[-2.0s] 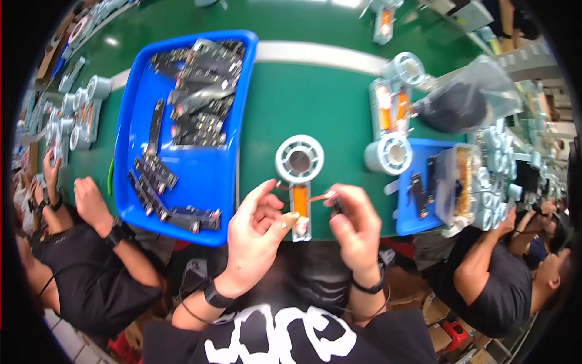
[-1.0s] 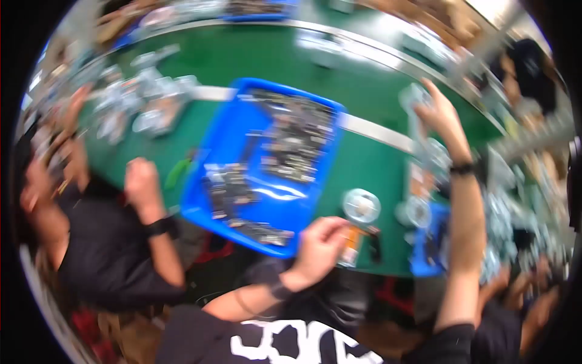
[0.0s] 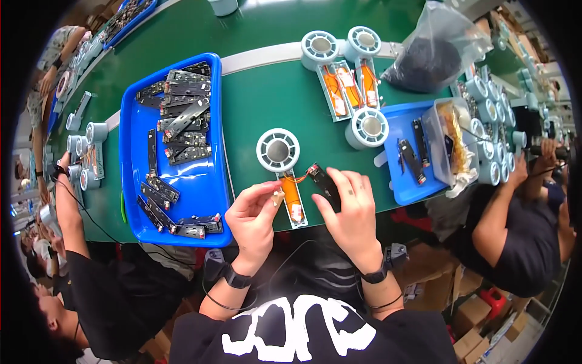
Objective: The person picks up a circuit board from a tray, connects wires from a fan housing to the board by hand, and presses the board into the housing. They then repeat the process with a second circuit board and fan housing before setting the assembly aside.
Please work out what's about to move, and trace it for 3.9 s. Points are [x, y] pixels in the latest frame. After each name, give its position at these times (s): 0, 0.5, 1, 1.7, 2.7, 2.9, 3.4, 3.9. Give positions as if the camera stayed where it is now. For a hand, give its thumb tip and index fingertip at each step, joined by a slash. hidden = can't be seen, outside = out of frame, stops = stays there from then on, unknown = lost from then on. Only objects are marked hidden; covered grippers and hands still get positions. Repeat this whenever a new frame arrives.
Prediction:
black circuit board: [326, 187] [331, 196] [328, 191] [319, 193] [321, 192] [321, 194] [323, 200] [322, 201]
left hand: [276, 196]/[275, 182] [285, 192]/[285, 185] [294, 198]/[293, 191] [302, 192]/[297, 183] [306, 195]/[299, 187] [304, 196]/[297, 183] [309, 204]/[306, 188] [303, 205]/[307, 189]
right hand: [328, 190]/[330, 173] [316, 202]/[321, 189] [323, 201]/[327, 180] [313, 201]/[312, 182] [322, 204]/[313, 181] [323, 206]/[313, 183] [326, 212]/[311, 188] [326, 208]/[315, 189]

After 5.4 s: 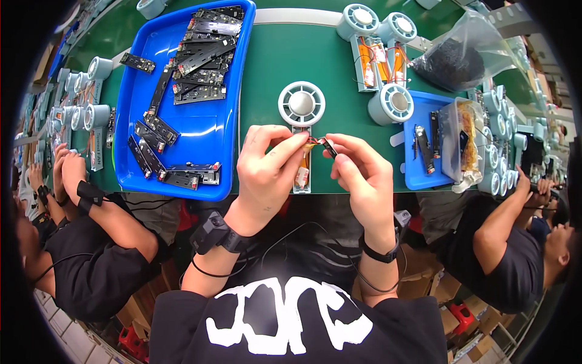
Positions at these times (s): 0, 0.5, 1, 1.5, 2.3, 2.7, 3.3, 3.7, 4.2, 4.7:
light blue fan housing: [302, 123] [302, 123] [305, 120] [305, 123] [305, 122] [306, 123] [307, 116] [310, 115] [318, 106] [345, 76]
black circuit board: [331, 150] [324, 145] [332, 157] [333, 157] [330, 149] [331, 149] [327, 139] [318, 129] [327, 120] [355, 93]
left hand: [296, 149]/[302, 131] [295, 141]/[295, 130] [302, 147]/[303, 133] [301, 167]/[299, 132] [299, 161]/[305, 128] [295, 167]/[298, 133] [296, 166]/[305, 140] [279, 193]/[293, 178] outside [154, 175]/[139, 158]
right hand: [337, 156]/[328, 134] [327, 154]/[322, 135] [326, 155]/[326, 134] [326, 154]/[325, 133] [324, 152]/[325, 132] [320, 149]/[326, 130] [313, 138]/[321, 113] [307, 134]/[327, 115] [308, 129]/[326, 109] [329, 98]/[345, 84]

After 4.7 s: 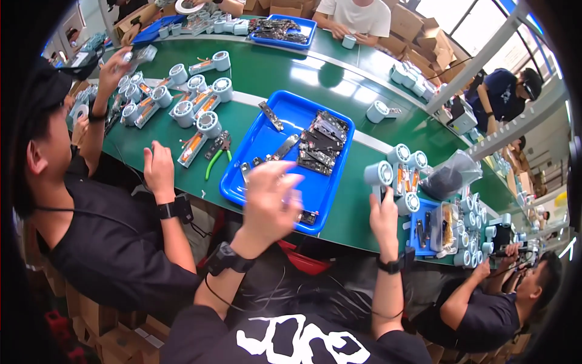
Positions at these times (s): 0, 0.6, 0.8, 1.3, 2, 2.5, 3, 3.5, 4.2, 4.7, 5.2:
light blue fan housing: [379, 183] [353, 95] [359, 98] [374, 108] stops
black circuit board: [382, 194] [382, 155] [381, 143] [379, 118] stops
light blue fan housing: [400, 165] [398, 164] [397, 163] [395, 163] [390, 159] [369, 188] [369, 201] stops
black circuit board: hidden hidden hidden hidden [314, 140] [342, 198] [341, 232] [359, 246] [359, 210] stops
left hand: [292, 196]/[297, 181] [237, 199]/[222, 175] [240, 199]/[227, 175] [230, 196]/[214, 175] [305, 158]/[318, 149] [347, 181]/[357, 180] [338, 221]/[346, 216] [352, 248]/[359, 244] [359, 217]/[362, 203] stops
right hand: [370, 194]/[378, 188] [346, 103]/[357, 99] [356, 102]/[368, 95] [390, 175]/[399, 173] [384, 163]/[390, 164] [364, 192]/[375, 191] [350, 251]/[353, 243] [367, 243]/[370, 235] [373, 210]/[374, 203] [369, 210]/[372, 205] [366, 211]/[370, 207]

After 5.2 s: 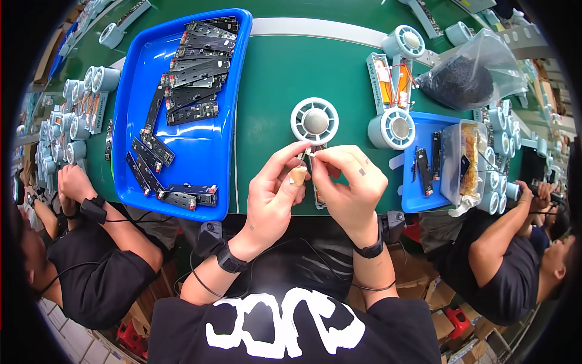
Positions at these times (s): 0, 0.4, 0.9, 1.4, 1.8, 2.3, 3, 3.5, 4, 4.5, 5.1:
black circuit board: [303, 160] [303, 161] [302, 163] [300, 167] [303, 169] [304, 168] [304, 163] [307, 168] [354, 201] [358, 176] [348, 176]
right hand: [315, 158]/[318, 154] [316, 157]/[320, 155] [314, 160]/[318, 156] [310, 166]/[314, 159] [312, 173]/[315, 164] [310, 169]/[316, 163] [310, 165]/[318, 157] [312, 167]/[323, 158] [327, 207]/[348, 172] [360, 186]/[359, 155] [347, 188]/[346, 161]

